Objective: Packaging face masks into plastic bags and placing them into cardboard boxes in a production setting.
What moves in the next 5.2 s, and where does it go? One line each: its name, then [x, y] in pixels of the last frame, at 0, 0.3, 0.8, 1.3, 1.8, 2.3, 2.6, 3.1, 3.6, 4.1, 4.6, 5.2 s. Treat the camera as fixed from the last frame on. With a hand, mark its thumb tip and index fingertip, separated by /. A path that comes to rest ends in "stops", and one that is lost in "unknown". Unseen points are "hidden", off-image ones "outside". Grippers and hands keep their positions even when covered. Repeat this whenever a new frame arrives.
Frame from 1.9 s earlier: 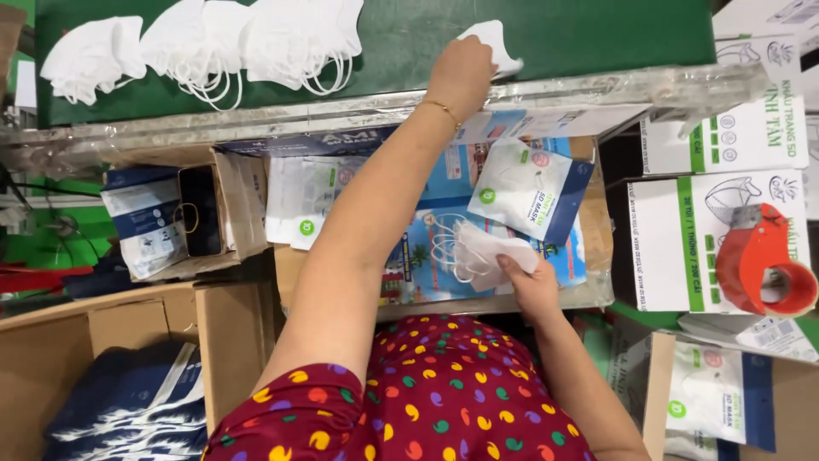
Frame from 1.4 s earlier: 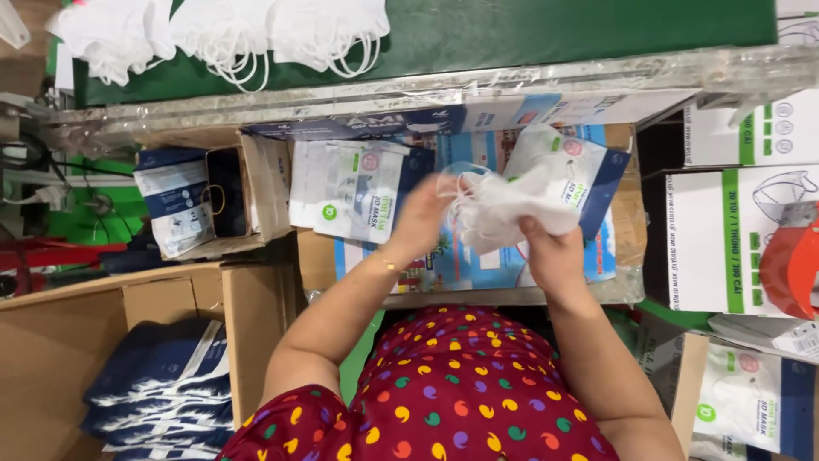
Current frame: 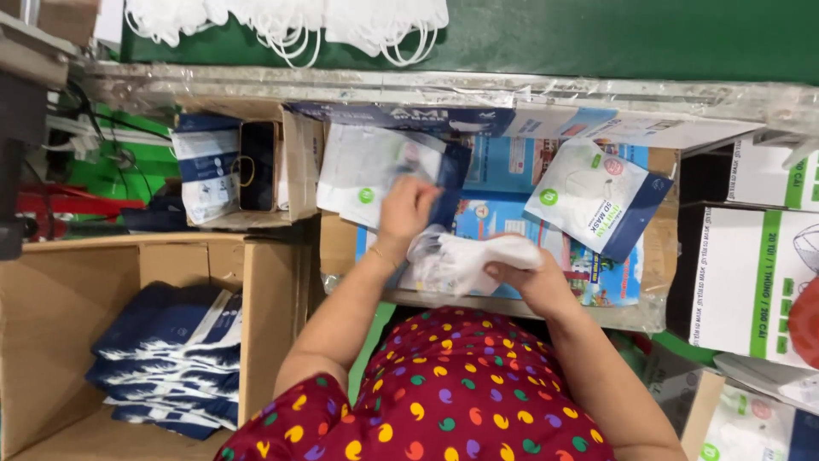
stack of white face masks: [471, 261] [520, 229] [503, 227] hidden hidden hidden hidden hidden hidden hidden hidden hidden
stack of white face masks: [386, 22] [386, 22] [386, 22] [386, 22] [386, 22] [538, 72] [513, 226] [500, 243] [493, 237] [467, 251] [502, 236] hidden
white and navy mask bag: [407, 182] [478, 212] [471, 255] [484, 266] [597, 191] [603, 191] [588, 192] stops
white and navy mask bag: hidden [399, 183] [399, 183] [399, 183] [399, 183] [399, 183] [399, 183] [399, 183] [390, 181] [424, 193] [463, 251] [485, 246]
left hand: [440, 190]/[430, 192] [473, 238]/[465, 234] [477, 214]/[471, 213] [501, 243]/[501, 237] [511, 92]/[499, 47] [498, 108]/[502, 79] [454, 224]/[452, 170] [477, 252]/[493, 206] [420, 207]/[420, 184] [456, 234]/[449, 223] [478, 226]/[474, 202] [487, 223]/[479, 215]
right hand: [490, 259]/[486, 238] [499, 227]/[505, 220] [499, 254]/[493, 238] [517, 252]/[519, 234] [604, 214]/[599, 210] [585, 232]/[636, 194] [519, 242]/[525, 220] [498, 259]/[501, 236] [508, 253]/[512, 229] [482, 259]/[484, 236] [492, 260]/[492, 251] [505, 265]/[506, 251]

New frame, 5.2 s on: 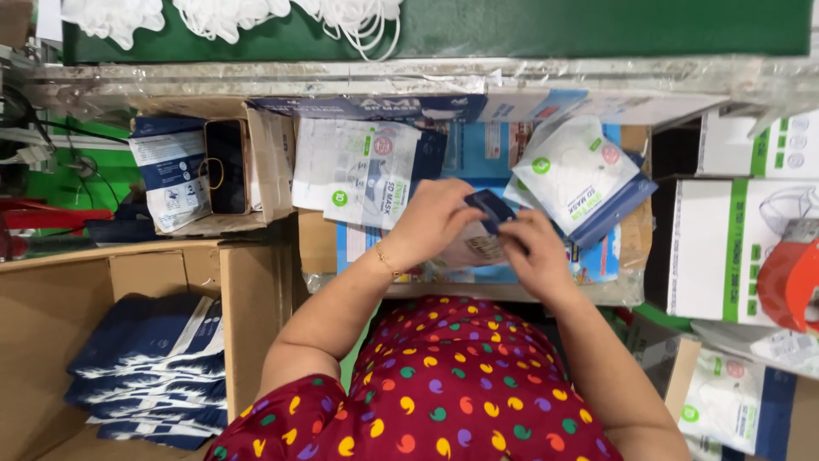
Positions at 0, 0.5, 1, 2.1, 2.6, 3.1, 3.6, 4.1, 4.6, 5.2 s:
stack of white face masks: [351, 18] [351, 18] [351, 18] [351, 18] [351, 18] [542, 22] [482, 230] [605, 357] [455, 255] [452, 207]
white and navy mask bag: [582, 177] [582, 177] hidden [568, 223] hidden hidden hidden hidden hidden hidden
white and navy mask bag: [473, 233] [507, 230] [582, 194] [573, 234] [573, 167] [602, 146] stops
white and navy mask bag: [379, 174] [379, 174] [379, 174] [379, 174] [379, 174] [379, 174] [379, 174] [379, 167] [366, 180] [403, 198]
left hand: [474, 210]/[467, 203] [499, 202]/[500, 186] [532, 212]/[517, 180] [524, 240]/[530, 163] [519, 122]/[516, 64] [498, 72]/[501, 51] [461, 261]/[482, 200] [414, 194]/[416, 169] [408, 181]/[400, 184] [420, 211]/[417, 211]
right hand: [494, 252]/[494, 238] [555, 231]/[551, 225] [605, 200]/[620, 181] [562, 246]/[603, 203] [585, 199]/[636, 170] [577, 202]/[603, 167] [472, 254]/[492, 210] [506, 270]/[501, 261] [463, 252]/[456, 233] [444, 235]/[438, 217]

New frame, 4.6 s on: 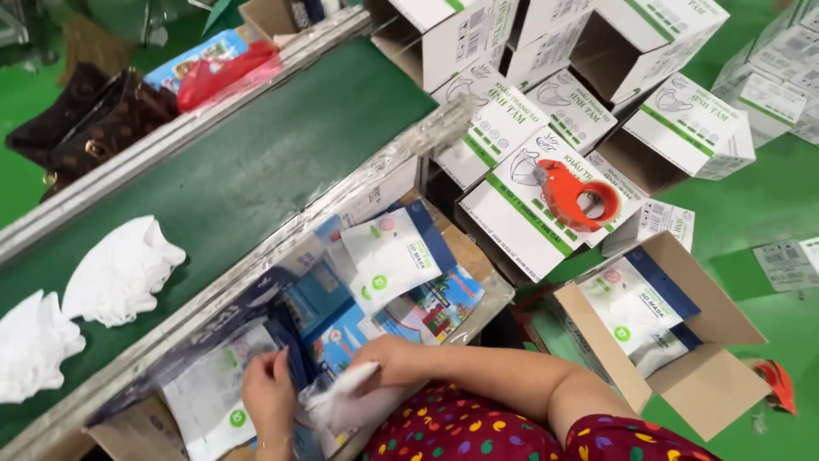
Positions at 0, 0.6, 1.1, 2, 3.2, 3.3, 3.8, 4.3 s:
stack of white face masks: [346, 400] [310, 365] hidden hidden hidden hidden hidden hidden
stack of white face masks: [124, 269] [124, 269] [124, 269] [124, 269] [343, 348] [338, 353] [409, 369] [345, 359]
white and navy mask bag: [241, 382] [280, 378] [341, 375] [332, 378] [400, 249] stops
white and navy mask bag: hidden [224, 360] [224, 360] [224, 360] [224, 360] [224, 360] [242, 342] [237, 359]
left hand: [288, 355]/[283, 361] [309, 376]/[308, 377] [322, 351]/[319, 350] [324, 367]/[320, 362] [334, 386]/[292, 324] [350, 381]/[330, 319] [308, 340]/[302, 318] [294, 348]/[284, 339]
right hand: [366, 387]/[351, 375] [338, 385]/[326, 372] [365, 378]/[361, 366] [366, 357]/[348, 351] [377, 352]/[367, 317] [368, 365]/[359, 316] [416, 346]/[411, 343] [385, 365]/[357, 356]

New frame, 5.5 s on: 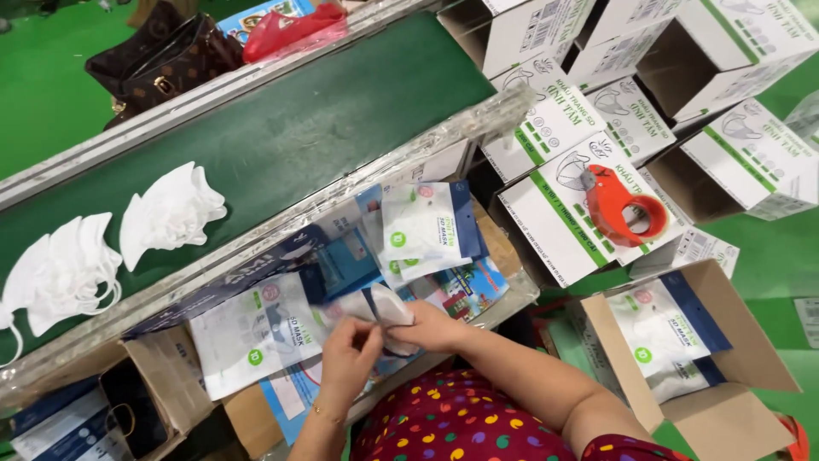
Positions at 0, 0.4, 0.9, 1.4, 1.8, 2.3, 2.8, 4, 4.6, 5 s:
stack of white face masks: [390, 310] [379, 327] hidden hidden hidden hidden hidden hidden hidden hidden
white and navy mask bag: [358, 318] [371, 361] [376, 342] [394, 350] [423, 224] [431, 280] [436, 297] [700, 370] [693, 339] [693, 339]
white and green cardboard box: [678, 352] [678, 352] [678, 352] [678, 352] [678, 352] [678, 352] [678, 352] [690, 372] [672, 356] [670, 360]
left hand: [374, 328]/[369, 330] [345, 322]/[343, 322] [370, 330]/[363, 319] [388, 341]/[381, 337] [369, 228]/[345, 221] [398, 308]/[349, 245] [429, 333]/[418, 281] [621, 324]/[648, 300] [626, 374]/[666, 365] [658, 327]/[668, 329]
right hand: [388, 335]/[382, 322] [390, 348]/[380, 337] [393, 347]/[389, 330] [407, 341]/[401, 337] [454, 210]/[450, 205] [452, 289]/[494, 224] [466, 306]/[463, 287] [644, 388]/[663, 356] [646, 434]/[682, 392] [658, 407]/[678, 388]

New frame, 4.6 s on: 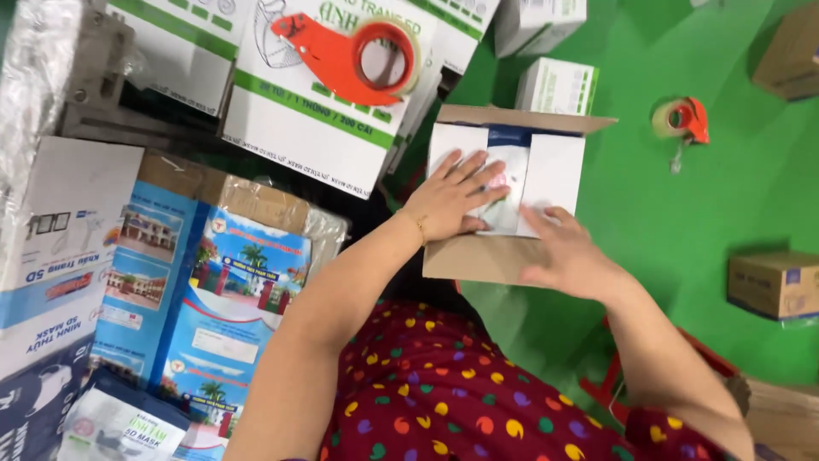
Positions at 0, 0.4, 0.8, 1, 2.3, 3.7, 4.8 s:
white and green cardboard box: [505, 190] [507, 194] [490, 196] [493, 194] [502, 205] [497, 211] [514, 215]
orange tape dispenser: [348, 58] [348, 58] [348, 58] [348, 58] [359, 72] [558, 206] [621, 257]
left hand: [484, 239]/[508, 198] [469, 183]/[485, 164] [483, 254]/[499, 209] [484, 256]/[493, 206] [481, 268]/[485, 205] [421, 177]/[430, 182] [486, 263]/[476, 190]
right hand: [529, 284]/[534, 216] [528, 239]/[536, 200] [524, 133]/[536, 119] [487, 142]/[490, 140] [363, 142]/[340, 76] [573, 214]/[559, 186] [630, 257]/[625, 242]

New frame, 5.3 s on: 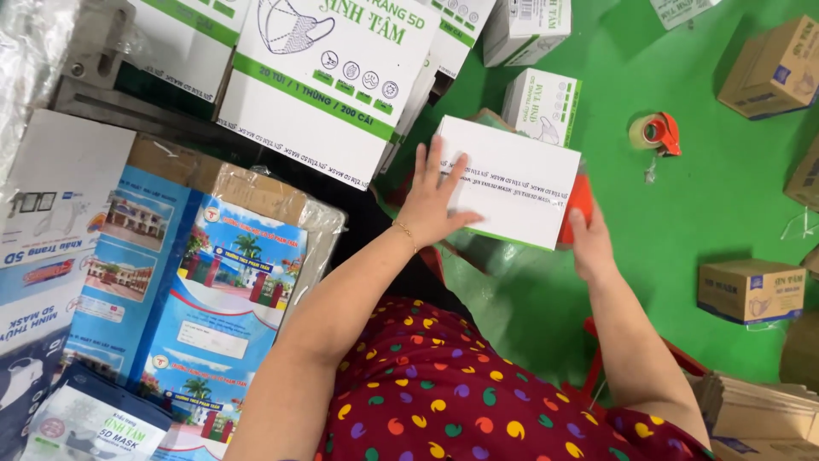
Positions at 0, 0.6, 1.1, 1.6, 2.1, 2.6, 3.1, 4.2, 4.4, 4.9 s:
white and green cardboard box: [504, 182] [502, 180] [539, 150] outside [668, 68] stops
orange tape dispenser: [578, 207] [354, 27] [367, 4] stops
white and green cardboard box: hidden outside outside outside outside outside hidden [477, 157] [478, 150] [493, 176]
left hand: [478, 222]/[460, 154] [459, 199]/[425, 153] [518, 201]/[507, 139] [327, 192]/[309, 149] [314, 206]/[282, 168] [306, 197]/[274, 157] [301, 227]/[268, 190] [434, 247]/[460, 211] [446, 233]/[464, 202] [446, 231]/[463, 217]
right hand: [578, 208]/[592, 191] [373, 87]/[346, 38] [587, 196]/[563, 187] outside outside outside unknown

